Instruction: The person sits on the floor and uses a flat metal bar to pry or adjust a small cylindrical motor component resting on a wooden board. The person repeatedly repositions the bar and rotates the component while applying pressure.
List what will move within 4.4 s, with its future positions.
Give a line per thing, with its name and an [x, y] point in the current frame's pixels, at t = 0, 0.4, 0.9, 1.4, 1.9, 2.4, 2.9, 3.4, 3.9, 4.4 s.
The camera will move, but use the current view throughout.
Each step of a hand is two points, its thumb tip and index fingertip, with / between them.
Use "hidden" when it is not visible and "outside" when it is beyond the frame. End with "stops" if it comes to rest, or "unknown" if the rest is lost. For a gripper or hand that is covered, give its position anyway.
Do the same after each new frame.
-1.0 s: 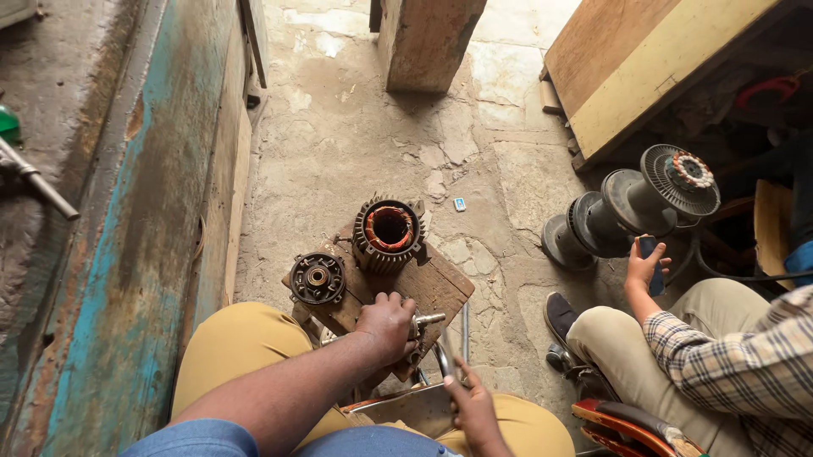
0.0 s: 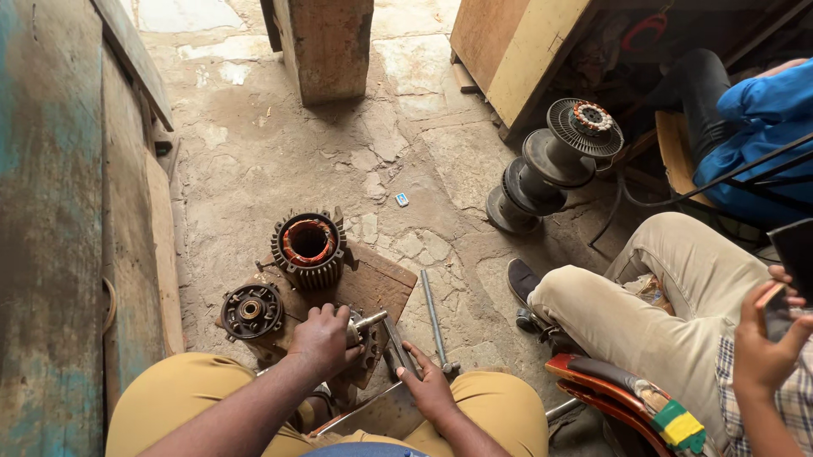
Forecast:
flat metal file: [399, 348] [399, 349] [399, 346] [397, 349] [413, 352] [406, 353] [411, 346] [390, 334] [390, 342] [386, 325]
motor rotor with steel shaft: [340, 334] [340, 335] [341, 334] [341, 339] [327, 351] [323, 346] [328, 341] [321, 344] [322, 336] [320, 346]
left hand: [358, 354]/[341, 315] [359, 356]/[340, 314] [356, 357]/[337, 316] [359, 358]/[338, 316] [350, 362]/[347, 329] [369, 362]/[357, 323] [370, 352]/[371, 325] [367, 358]/[370, 311] [367, 358]/[377, 304] [370, 361]/[366, 293]
right hand: [398, 372]/[405, 343] [399, 371]/[404, 343] [398, 370]/[405, 341] [401, 365]/[402, 346] [421, 388]/[423, 358] [421, 390]/[421, 363] [418, 379]/[422, 352] [395, 356]/[394, 329] [400, 372]/[400, 347] [397, 357]/[396, 332]

